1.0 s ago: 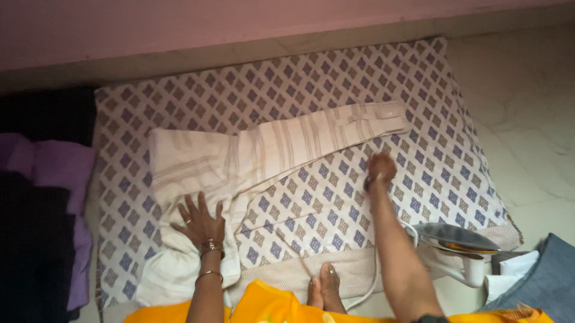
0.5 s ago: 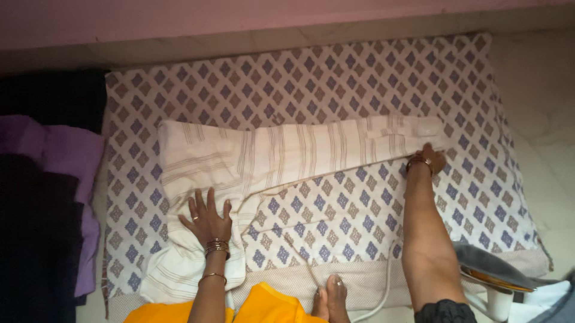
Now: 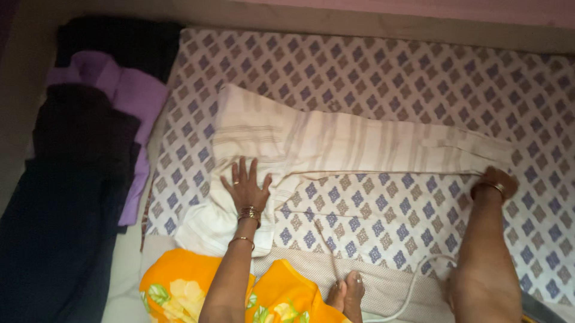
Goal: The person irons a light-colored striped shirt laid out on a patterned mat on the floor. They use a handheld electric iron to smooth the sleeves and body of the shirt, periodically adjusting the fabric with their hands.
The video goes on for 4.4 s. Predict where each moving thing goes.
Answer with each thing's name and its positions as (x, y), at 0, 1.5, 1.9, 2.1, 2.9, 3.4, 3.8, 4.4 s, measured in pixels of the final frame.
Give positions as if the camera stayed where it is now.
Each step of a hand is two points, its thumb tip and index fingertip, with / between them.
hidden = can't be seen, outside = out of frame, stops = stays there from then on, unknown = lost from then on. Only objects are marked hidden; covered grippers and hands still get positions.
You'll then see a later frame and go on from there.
electric iron: (541, 310) (541, 310) (541, 310) (541, 310) (541, 310) (495, 314) (458, 298) (377, 212)
left hand: (269, 176)/(254, 159) (220, 111)/(203, 113) (304, 178)/(298, 153) (302, 177)/(293, 151) (299, 196)/(289, 169) (312, 191)/(305, 180) (402, 279)/(411, 258) (305, 179)/(305, 161)
right hand: (502, 163)/(515, 172) (375, 167)/(388, 152) (375, 164)/(387, 148) (374, 164)/(386, 147) outside outside outside/(470, 313) (377, 206)/(377, 203)

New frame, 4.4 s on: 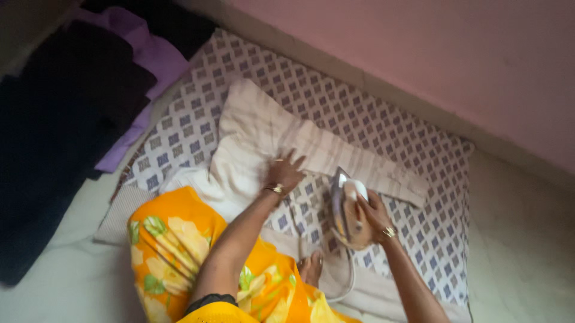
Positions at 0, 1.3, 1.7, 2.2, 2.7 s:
electric iron: (350, 208) (312, 160) (324, 167) (348, 171) (360, 182)
left hand: (302, 174)/(305, 162) (286, 186)/(287, 169) stops
right hand: (358, 195)/(355, 198) (313, 159)/(328, 141) (328, 164)/(345, 149) (352, 171)/(371, 158) (365, 178)/(386, 168)

